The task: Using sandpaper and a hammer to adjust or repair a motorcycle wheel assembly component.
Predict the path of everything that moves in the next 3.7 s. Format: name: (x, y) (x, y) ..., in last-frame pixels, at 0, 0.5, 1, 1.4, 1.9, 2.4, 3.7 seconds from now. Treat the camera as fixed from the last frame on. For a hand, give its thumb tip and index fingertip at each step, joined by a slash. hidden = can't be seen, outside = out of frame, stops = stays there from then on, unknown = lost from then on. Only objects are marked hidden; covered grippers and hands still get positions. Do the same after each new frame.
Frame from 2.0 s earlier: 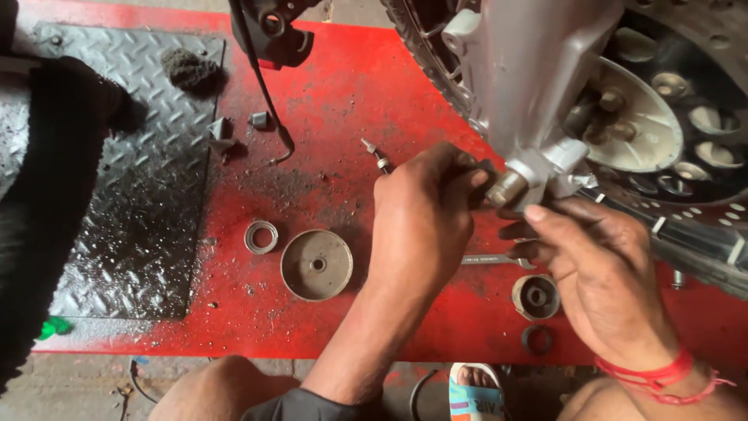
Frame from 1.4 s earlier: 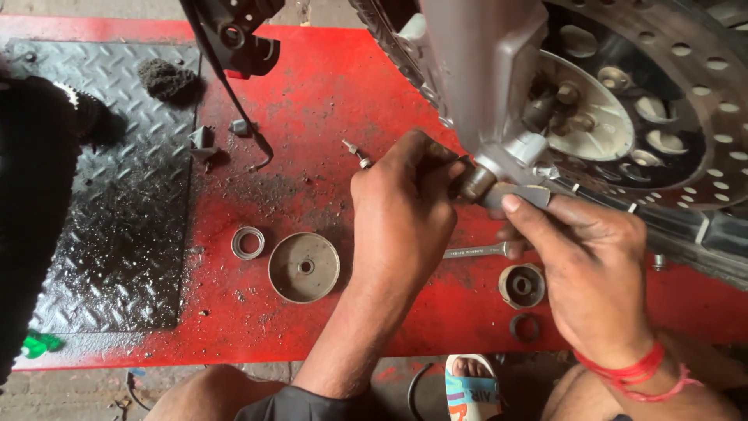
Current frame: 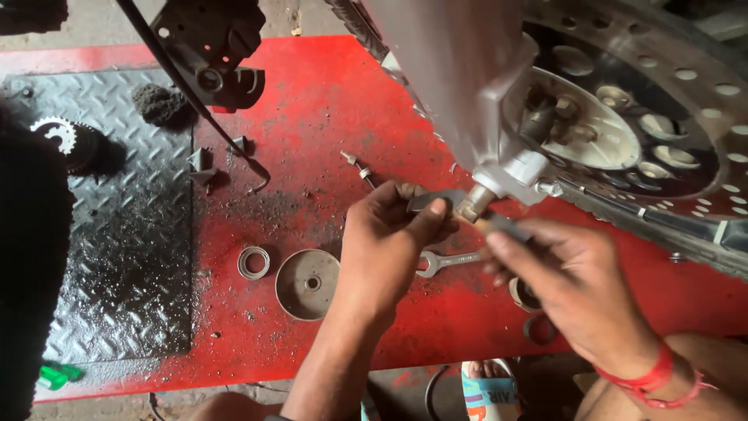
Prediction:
strip of sandpaper: (477, 220) (490, 216) (492, 208) (492, 211) (492, 215) (516, 222) (473, 218)
left hand: (438, 203)/(436, 207) (456, 200)/(456, 201) (457, 181)/(456, 174) (457, 183)/(460, 192) (463, 183)/(462, 176) (586, 272)/(586, 229) (455, 199)/(455, 196)
right hand: (501, 245)/(484, 233) (520, 237)/(506, 214) (509, 224)/(502, 213) (514, 216)/(508, 200) (512, 216)/(511, 201) (501, 268)/(502, 240) (492, 226)/(468, 219)

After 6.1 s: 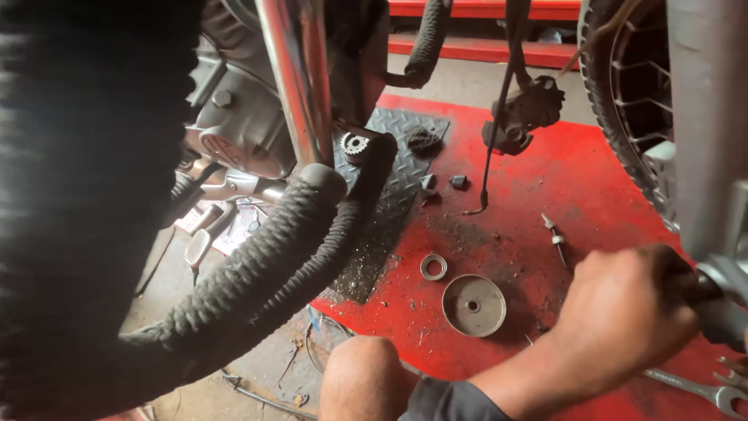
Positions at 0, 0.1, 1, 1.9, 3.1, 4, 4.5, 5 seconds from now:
strip of sandpaper: hidden hidden hidden (697, 287) (677, 302) (658, 281) (660, 290) (661, 299)
left hand: (713, 297)/(679, 295) (721, 301)/(689, 295) (624, 230)/(618, 235) (671, 255)/(672, 259) (656, 305)/(667, 263) (648, 316)/(672, 277) (663, 318)/(676, 266) (641, 280)/(639, 270)

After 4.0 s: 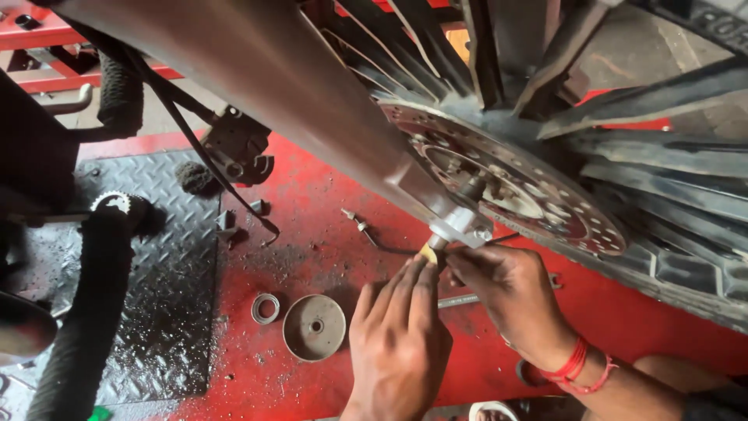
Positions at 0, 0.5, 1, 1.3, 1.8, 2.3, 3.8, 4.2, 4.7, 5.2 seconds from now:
strip of sandpaper: (430, 254) (437, 257) (444, 260) (434, 277) (438, 292) (435, 298) (430, 246) (433, 242) (431, 246) (438, 277)
left hand: (424, 302)/(424, 260) (440, 291)/(429, 243) (417, 261)/(414, 251) (409, 302)/(395, 271) (437, 307)/(439, 293) (423, 289)/(423, 290) (408, 232)/(408, 232) (414, 227)/(408, 229) (419, 239)/(412, 244) (426, 279)/(422, 277)
right hand: (459, 264)/(447, 260) (463, 259)/(453, 258) (476, 272)/(465, 273) (478, 296)/(472, 302) (457, 311)/(451, 289) (448, 315)/(448, 301) (442, 255)/(439, 262) (447, 260)/(442, 259) (449, 262)/(442, 260) (466, 295)/(462, 293)

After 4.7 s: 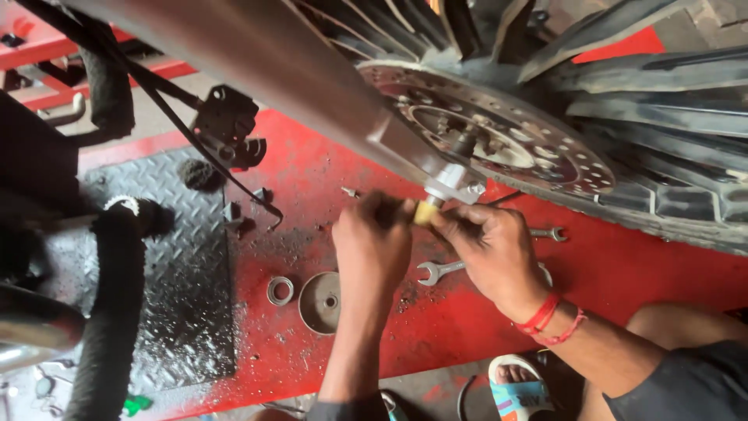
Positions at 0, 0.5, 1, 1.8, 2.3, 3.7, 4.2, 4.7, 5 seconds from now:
strip of sandpaper: (425, 214) (430, 245) (424, 235) (417, 205) (429, 207) (414, 354) stops
motorcycle front wheel with brake disc: (479, 134) (479, 134) (479, 134) (479, 134) (479, 134) hidden (506, 111) (524, 105) (548, 96)
silver motorcycle fork leg: (286, 76) (286, 76) (286, 76) (286, 76) (286, 76) (339, 130) (351, 114) (315, 83) (311, 56)
left hand: (407, 203)/(401, 209) (415, 238)/(411, 237) (406, 205)/(403, 210) (405, 184)/(408, 189) (408, 194)/(409, 191) (372, 154)/(309, 72) (391, 107)/(345, 65) (410, 121)/(340, 60) (445, 121)/(373, 52)
right hand: (440, 224)/(434, 223) (459, 253)/(456, 252) (448, 233)/(451, 252) (445, 213)/(436, 214) (451, 214)/(445, 221) unknown

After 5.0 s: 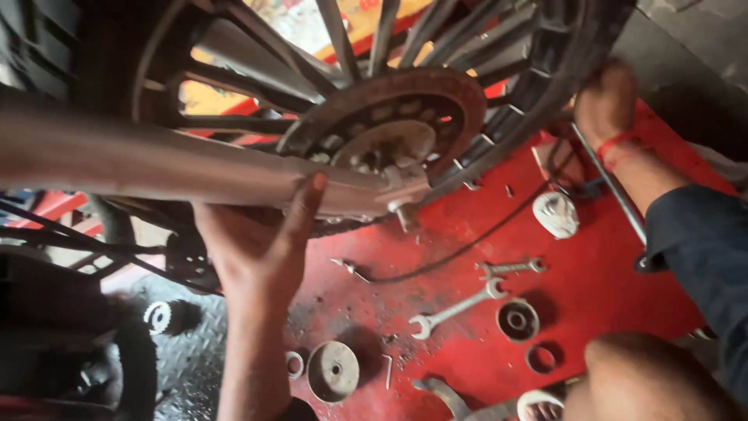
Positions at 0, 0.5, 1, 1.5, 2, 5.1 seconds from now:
steel-headed hammer: (590, 113) (584, 120) (624, 82) (466, 272) (414, 287) (427, 243)
motorcycle front wheel with brake disc: (386, 146) (375, 140) (362, 136) (386, 131) stops
silver motorcycle fork leg: (210, 170) (219, 174) (232, 146) (250, 133) stops
left hand: (316, 186)/(248, 155) (313, 173)/(263, 155) (292, 162)/(240, 146) (295, 153)/(248, 135) (310, 164)/(274, 150) unknown
right hand: (575, 84)/(570, 81) (512, 141)/(518, 127) (626, 114)/(635, 121) (546, 292)/(565, 254) (413, 303)/(454, 276) (436, 263)/(469, 228)

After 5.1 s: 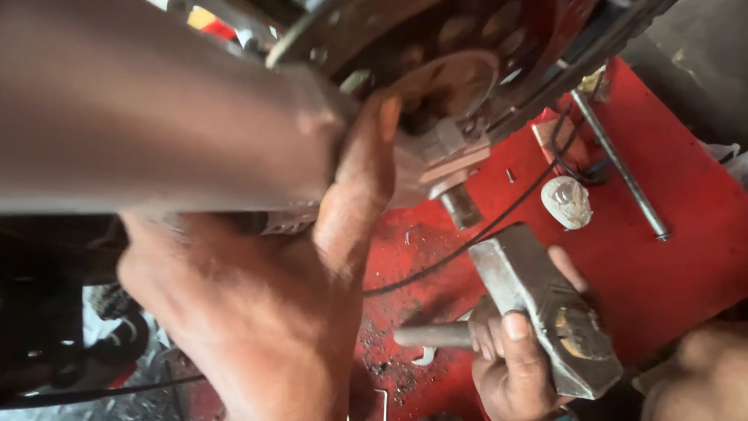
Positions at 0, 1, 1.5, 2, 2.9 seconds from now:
steel-headed hammer: (542, 310) (536, 313) (526, 319) (507, 314) (513, 301)
right hand: (523, 327)/(562, 262) (503, 304)/(542, 254) (495, 326)/(519, 281) (476, 319)/(513, 266) (497, 321)/(520, 258)

